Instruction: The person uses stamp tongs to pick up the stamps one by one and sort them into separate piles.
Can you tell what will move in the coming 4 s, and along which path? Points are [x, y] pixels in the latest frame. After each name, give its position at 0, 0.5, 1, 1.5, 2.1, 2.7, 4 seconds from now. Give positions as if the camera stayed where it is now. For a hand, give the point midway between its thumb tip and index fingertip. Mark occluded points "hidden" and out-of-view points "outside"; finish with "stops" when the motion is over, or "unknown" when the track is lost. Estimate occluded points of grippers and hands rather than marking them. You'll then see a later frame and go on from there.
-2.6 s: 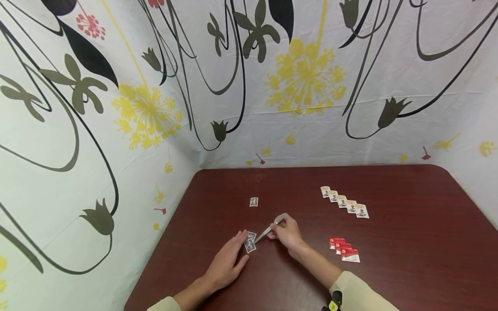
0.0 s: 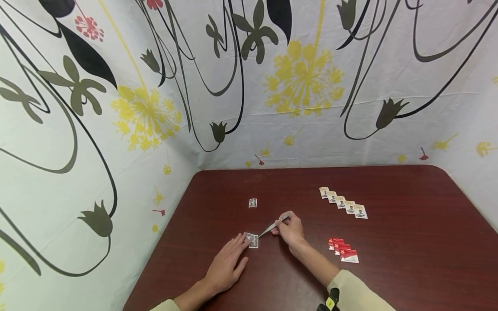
metal stamp tongs: [273, 225] [277, 218] [279, 203] [277, 195] [275, 193] [274, 195] [262, 220]
gray postage stamp: [254, 242] [258, 232] [259, 215] [257, 205] stops
right hand: [282, 222] [287, 215] [289, 200] [286, 192] [284, 191] [284, 192] [269, 214]

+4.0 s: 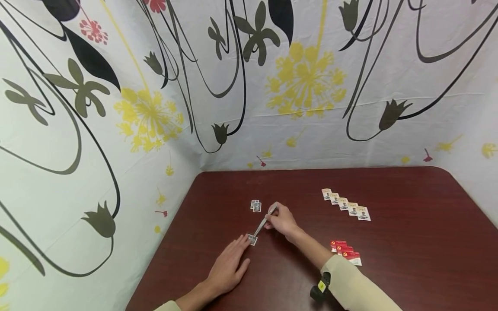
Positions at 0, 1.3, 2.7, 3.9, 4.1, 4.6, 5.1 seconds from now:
metal stamp tongs: [264, 221] [268, 224] [266, 224] [272, 225] [273, 225] [272, 223] [277, 214]
gray postage stamp: [252, 239] [251, 238] [251, 241] [253, 238] [253, 238] [254, 239] [257, 226]
right hand: [271, 215] [277, 218] [275, 219] [281, 221] [282, 221] [280, 219] [286, 210]

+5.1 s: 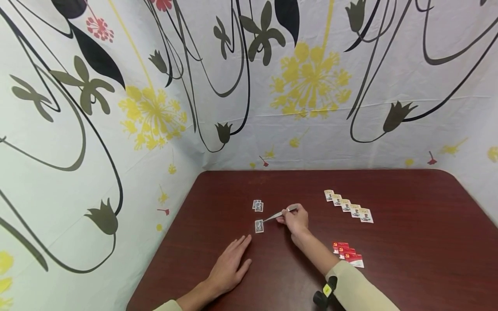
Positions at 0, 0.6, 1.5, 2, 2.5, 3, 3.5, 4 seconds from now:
metal stamp tongs: [279, 214] [282, 202] [283, 201] [281, 201] [288, 197] [299, 204] [306, 212] [302, 215]
gray postage stamp: [259, 226] [261, 210] stops
right hand: [289, 211] [292, 200] [293, 198] [292, 198] [298, 195] [307, 203] [312, 217] [309, 221]

